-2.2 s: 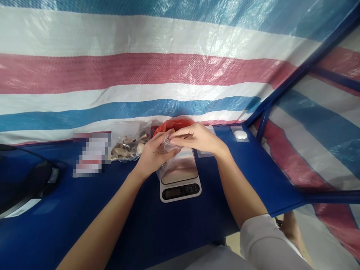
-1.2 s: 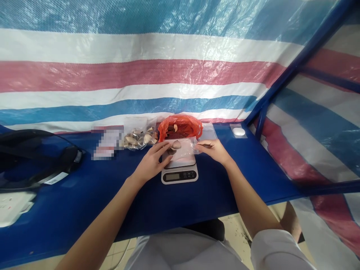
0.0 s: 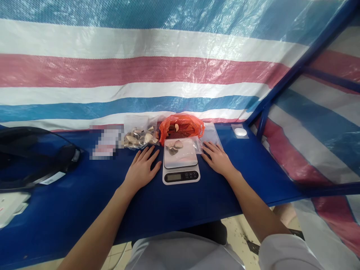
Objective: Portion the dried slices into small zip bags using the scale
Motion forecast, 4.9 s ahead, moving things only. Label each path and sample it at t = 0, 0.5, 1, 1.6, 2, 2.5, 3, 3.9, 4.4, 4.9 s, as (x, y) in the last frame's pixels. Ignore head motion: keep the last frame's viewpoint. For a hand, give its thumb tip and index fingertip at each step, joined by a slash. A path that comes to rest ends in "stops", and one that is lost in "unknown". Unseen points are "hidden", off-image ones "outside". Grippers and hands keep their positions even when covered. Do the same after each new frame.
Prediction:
small clear zip bag with dried slices: (182, 149) (182, 149) (182, 151) (179, 150) (171, 148) (158, 148) (155, 149) (154, 149) (152, 149) (154, 147)
left hand: (160, 162)/(159, 151) (160, 158)/(161, 149) (176, 157)/(179, 148) (184, 159)/(179, 132) (178, 148)/(174, 130) (165, 144)/(159, 130) (161, 142)/(155, 130) (161, 142)/(155, 130) (157, 142)/(152, 130) (159, 140)/(154, 129)
right hand: (203, 154)/(200, 147) (204, 146)/(200, 142) (194, 146)/(193, 142) (182, 144)/(180, 139) (175, 140)/(171, 133) (175, 131)/(171, 130) (165, 136)/(165, 135) (167, 132)/(169, 131) (167, 131)/(169, 134) (170, 127)/(169, 130)

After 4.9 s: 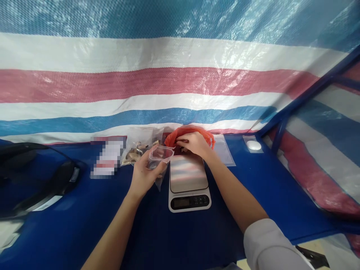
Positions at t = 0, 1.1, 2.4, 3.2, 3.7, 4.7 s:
small clear zip bag with dried slices: (160, 164) (172, 163) (190, 164) (190, 164) (190, 164) (192, 169)
left hand: (167, 160)/(160, 145) (185, 158)/(180, 140) (171, 174)/(172, 160) (166, 182)/(167, 167) (166, 180)/(168, 168) (181, 176)/(183, 168)

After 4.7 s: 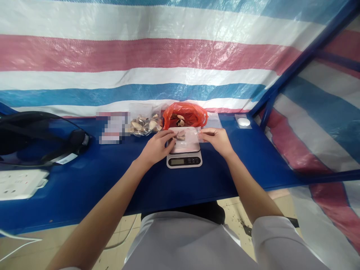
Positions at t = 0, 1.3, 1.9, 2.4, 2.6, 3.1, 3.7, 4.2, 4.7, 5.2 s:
left hand: (175, 140)/(177, 135) (186, 119)/(188, 121) (177, 114)/(174, 118) (177, 111)/(176, 117) (178, 112)/(179, 118) (176, 117)/(177, 120) (174, 120)/(174, 122) (173, 119)/(173, 121) (173, 121)/(173, 125) (176, 122)/(176, 123)
right hand: (198, 135)/(197, 134) (192, 117)/(190, 117) (192, 113)/(191, 115) (192, 116)/(192, 120) (193, 117)/(192, 122) (192, 117)/(191, 122) (193, 119)/(191, 122) (191, 119)/(191, 123) (190, 120)/(189, 123) (188, 122)/(188, 124)

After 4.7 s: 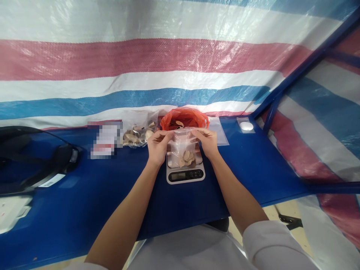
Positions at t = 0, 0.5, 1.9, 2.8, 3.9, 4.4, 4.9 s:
small clear zip bag with dried slices: (183, 149) (182, 150) (182, 154) (183, 155) (185, 155) stops
left hand: (173, 132)/(172, 136) (176, 133)/(175, 134) (179, 135)/(177, 135) (180, 135)/(177, 137) (178, 135)/(178, 138) (179, 136)/(179, 138) (180, 137)/(180, 139)
right hand: (192, 130)/(191, 132) (189, 133)/(189, 134) (189, 135)/(188, 138) (186, 135)/(186, 137) (187, 134)/(188, 137) (186, 135)/(187, 139) (185, 136)/(186, 140)

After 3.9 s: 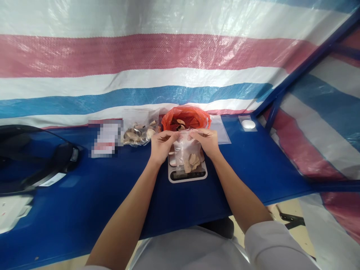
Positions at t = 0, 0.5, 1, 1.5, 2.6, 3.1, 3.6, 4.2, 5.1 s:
small clear zip bag with dried slices: (187, 153) (188, 154) (189, 154) (185, 153) (182, 154) (180, 155) (183, 154) (185, 153) (151, 128)
left hand: (179, 133)/(179, 136) (181, 134)/(181, 137) (182, 134)/(182, 137) (179, 132)/(178, 134) (182, 134)/(180, 135) (183, 135)/(180, 134) (181, 133)/(180, 134) (178, 133)/(179, 134) (122, 119)/(129, 121)
right hand: (189, 132)/(190, 135) (188, 133)/(189, 137) (187, 134)/(188, 138) (189, 133)/(189, 140) (190, 133)/(189, 137) (188, 134)/(187, 136) (189, 132)/(189, 135) (189, 131)/(188, 136) (155, 121)/(154, 120)

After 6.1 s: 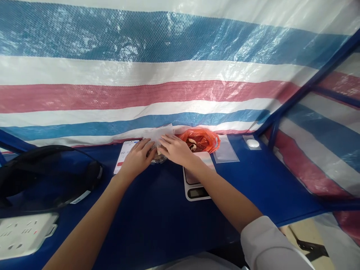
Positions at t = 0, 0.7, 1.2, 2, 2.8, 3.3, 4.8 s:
empty clear zip bag: (225, 149) (225, 149) (225, 149) (225, 149) (225, 149) (227, 151) (202, 161)
left hand: (155, 150)/(156, 144) (162, 151)/(163, 143) (180, 170)/(180, 162) (181, 172)/(178, 161) (181, 172)/(179, 162) (181, 169)/(180, 163) (195, 151)/(194, 145)
right hand: (160, 146)/(158, 140) (178, 150)/(173, 144) (224, 157)/(219, 151) (220, 159)/(217, 154) (221, 159)/(218, 159) (227, 156)/(224, 155) (218, 144)/(213, 146)

